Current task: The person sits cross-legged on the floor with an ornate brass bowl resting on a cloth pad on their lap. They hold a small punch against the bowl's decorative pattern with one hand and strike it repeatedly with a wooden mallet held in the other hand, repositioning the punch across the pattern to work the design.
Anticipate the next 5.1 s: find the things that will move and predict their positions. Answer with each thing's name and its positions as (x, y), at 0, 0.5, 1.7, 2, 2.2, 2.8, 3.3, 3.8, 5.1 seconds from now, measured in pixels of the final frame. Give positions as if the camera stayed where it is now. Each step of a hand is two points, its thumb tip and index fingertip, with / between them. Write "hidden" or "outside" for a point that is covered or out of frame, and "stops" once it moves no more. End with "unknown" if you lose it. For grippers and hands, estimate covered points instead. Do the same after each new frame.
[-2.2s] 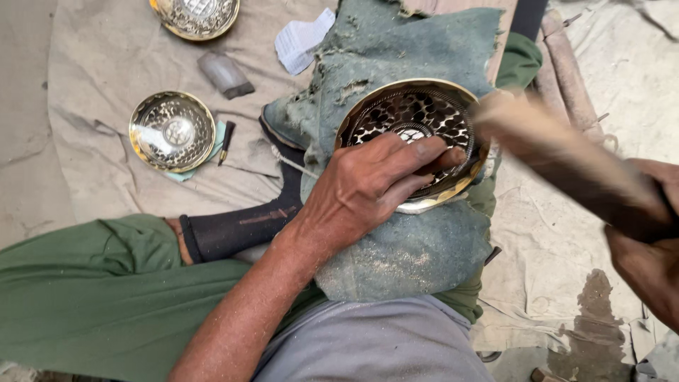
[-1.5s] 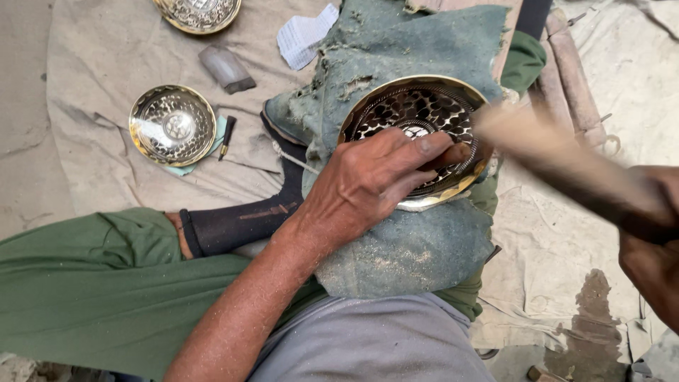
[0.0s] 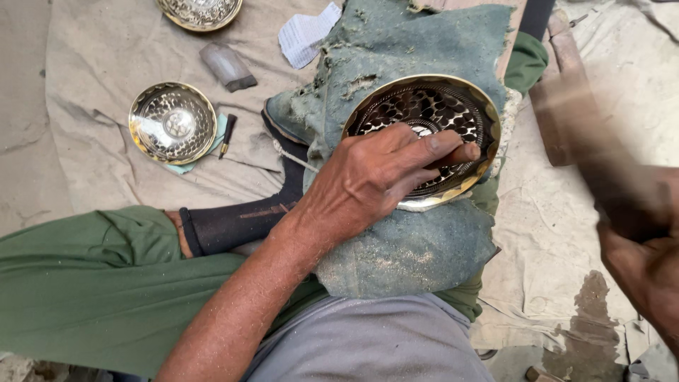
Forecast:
wooden mallet: (605, 159) (558, 173) (565, 164) (556, 175) (563, 175) (556, 173) (664, 154) (565, 175) (548, 184)
small brown punch: (458, 155) (454, 156) (455, 156) (448, 161) (449, 157) (451, 160) (454, 158) (454, 159) (445, 161)
left hand: (433, 177)/(453, 136) (433, 172)/(456, 136) (428, 170)/(453, 134) (426, 168)/(457, 133) (428, 178)/(451, 135) (426, 173)/(455, 136) (429, 173)/(454, 136) (428, 172)/(453, 135) (420, 166)/(455, 135)
right hand: (659, 195)/(640, 180) (636, 199)/(631, 187) (637, 202)/(625, 188) (620, 226)/(619, 202) (605, 205)/(612, 183) (599, 218)/(614, 194) (599, 212)/(618, 186) (603, 213)/(605, 196) (584, 210)/(593, 180)

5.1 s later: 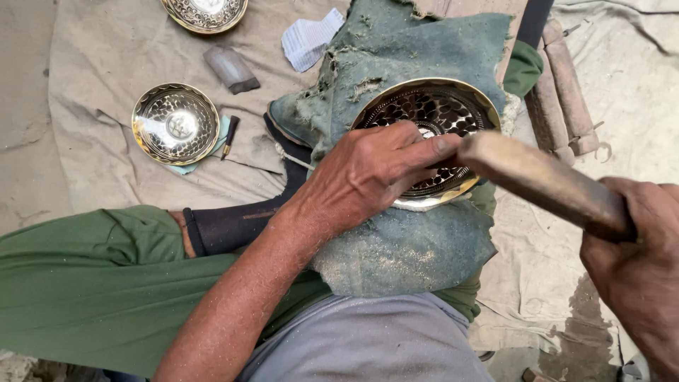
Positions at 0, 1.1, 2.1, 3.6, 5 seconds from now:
wooden mallet: (547, 186) (548, 175) (602, 144) (500, 52) (565, 202)
small brown punch: (450, 162) (452, 156) (406, 152) (390, 149) (418, 142)
left hand: (425, 167)/(460, 138) (433, 175)/(462, 135) (416, 168)/(407, 135) (408, 165)/(390, 142) (417, 164)/(416, 125)
right hand: (582, 210)/(590, 182) (590, 213)/(596, 192) (560, 214)/(578, 197) (573, 111)/(548, 88) (512, 226)/(528, 204)

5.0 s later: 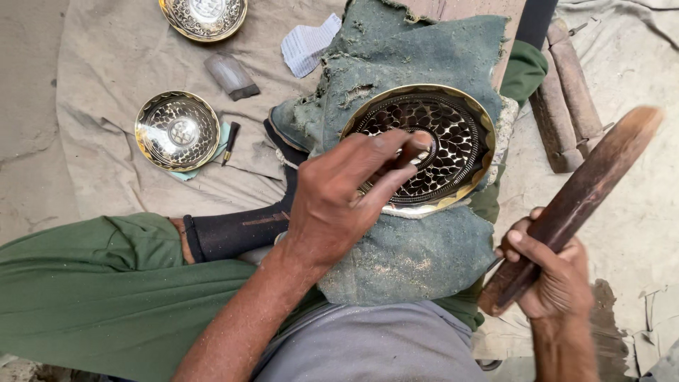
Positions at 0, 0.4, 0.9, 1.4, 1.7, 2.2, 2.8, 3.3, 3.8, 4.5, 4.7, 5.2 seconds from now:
wooden mallet: (571, 210) (631, 247) (589, 176) (571, 184) (580, 180) (669, 274) (515, 142) (642, 114) (647, 167) (564, 186) (562, 187) (596, 176)
small brown punch: (410, 151) (429, 158) (443, 161) (445, 160) (443, 161) (441, 155) (442, 157) (448, 156) stops
left hand: (410, 173)/(407, 134) (421, 177)/(436, 146) (423, 175)/(443, 146) (422, 178)/(444, 138) (421, 179)/(439, 141) (424, 172)/(440, 132) (426, 172)/(440, 136) (420, 177)/(439, 136) (425, 178)/(443, 139) (423, 179)/(445, 140) (424, 179)/(446, 138) (426, 175)/(448, 140)
right hand: (515, 235)/(533, 211) (566, 249)/(591, 224) (579, 244)/(604, 230) (648, 254)/(610, 234) (667, 289)/(596, 240) (613, 241)/(640, 230) (550, 216)/(582, 192) (553, 209)/(580, 194) (586, 242)/(602, 228) (581, 239)/(602, 231) (576, 241)/(597, 230) (611, 220)/(611, 230)

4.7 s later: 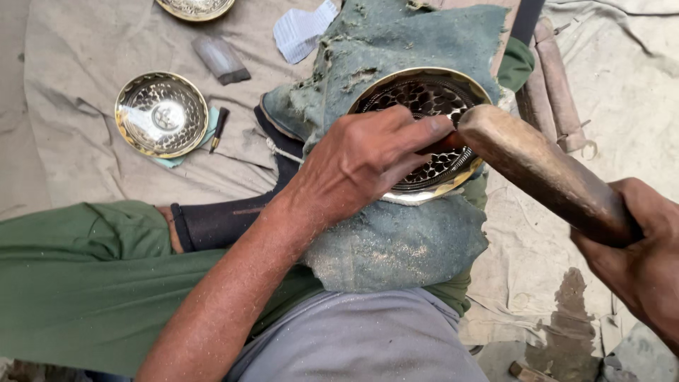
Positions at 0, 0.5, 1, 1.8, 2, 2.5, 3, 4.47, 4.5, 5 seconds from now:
wooden mallet: (550, 175) (583, 164) (545, 176) (550, 174) (551, 171) (578, 158) (637, 223) (564, 172) (561, 166) (628, 117)
left hand: (425, 163)/(450, 121) (427, 158)/(453, 123) (421, 160)/(452, 119) (418, 160)/(447, 117) (422, 159)/(449, 118) (430, 155)/(457, 126) (436, 163)/(443, 125) stops
right hand: (562, 225)/(581, 215) (595, 205)/(594, 215) (560, 220)/(584, 202) (564, 220)/(581, 214) (564, 219)/(582, 199) (566, 218)/(580, 221) (585, 214)/(597, 218) (580, 213)/(605, 192) (579, 211)/(605, 191) (593, 213)/(619, 221)

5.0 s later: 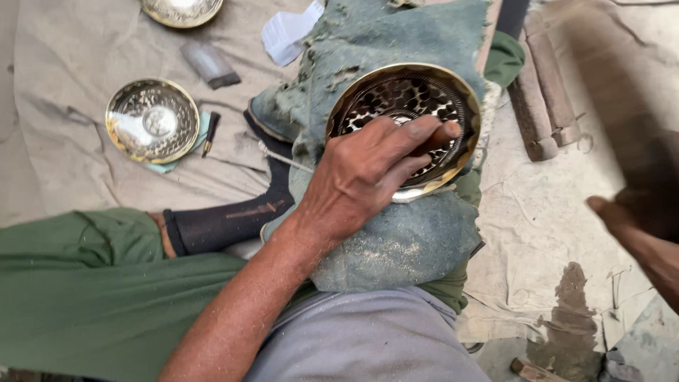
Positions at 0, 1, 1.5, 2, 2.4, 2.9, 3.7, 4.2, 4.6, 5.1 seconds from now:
wooden mallet: (621, 106) (624, 91) (646, 117) (554, 145) (590, 124) (555, 142) (662, 109) (629, 99) (620, 97) (657, 112)
left hand: (421, 163)/(435, 120) (421, 162)/(432, 114) (420, 161)/(427, 115) (420, 161)/(425, 120) (423, 163)/(426, 119) (421, 162)/(426, 119) (418, 164)/(423, 120) (421, 161)/(423, 118) (418, 163)/(423, 118) (415, 165)/(418, 123)
right hand: (588, 205)/(616, 212) (601, 189)/(618, 215) (593, 195)/(602, 165) (587, 191)/(609, 180) (580, 183)/(606, 179) (574, 181)/(603, 180) (580, 182)/(604, 180) (588, 203)/(579, 170) (593, 198)/(608, 197) (594, 182)/(608, 184)

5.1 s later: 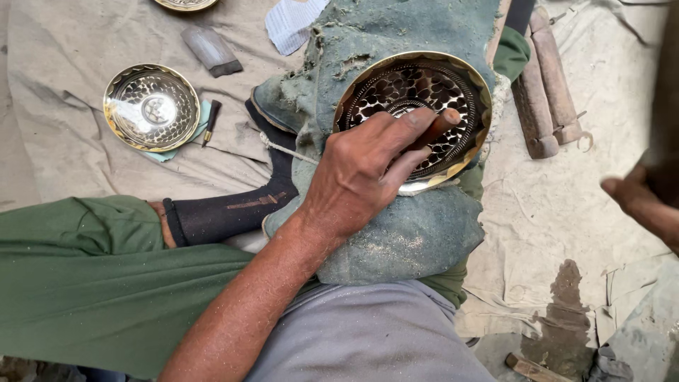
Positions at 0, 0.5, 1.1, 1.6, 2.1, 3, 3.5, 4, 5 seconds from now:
wooden mallet: (664, 111) (663, 131) (670, 148) (604, 122) (645, 85) (674, 167) (677, 168) (656, 259) (568, 162)
small brown punch: (437, 127) (438, 128) (441, 127) (440, 138) (434, 130) (437, 140) (435, 139) (436, 138) (445, 144)
left hand: (422, 157)/(428, 114) (426, 157)/(431, 112) (422, 158)/(431, 114) (423, 163)/(440, 119) (423, 157)/(428, 115) (423, 163)/(431, 126) (425, 164)/(430, 122) (427, 167)/(435, 121) (427, 172)/(444, 126)
right hand: (597, 180)/(611, 182) (600, 180)/(614, 186) (596, 182)/(612, 193) (590, 192)/(605, 208) (607, 178)/(627, 200) (597, 182)/(618, 198) (603, 189)/(618, 193) (591, 202)/(609, 181) (589, 216)/(589, 182)

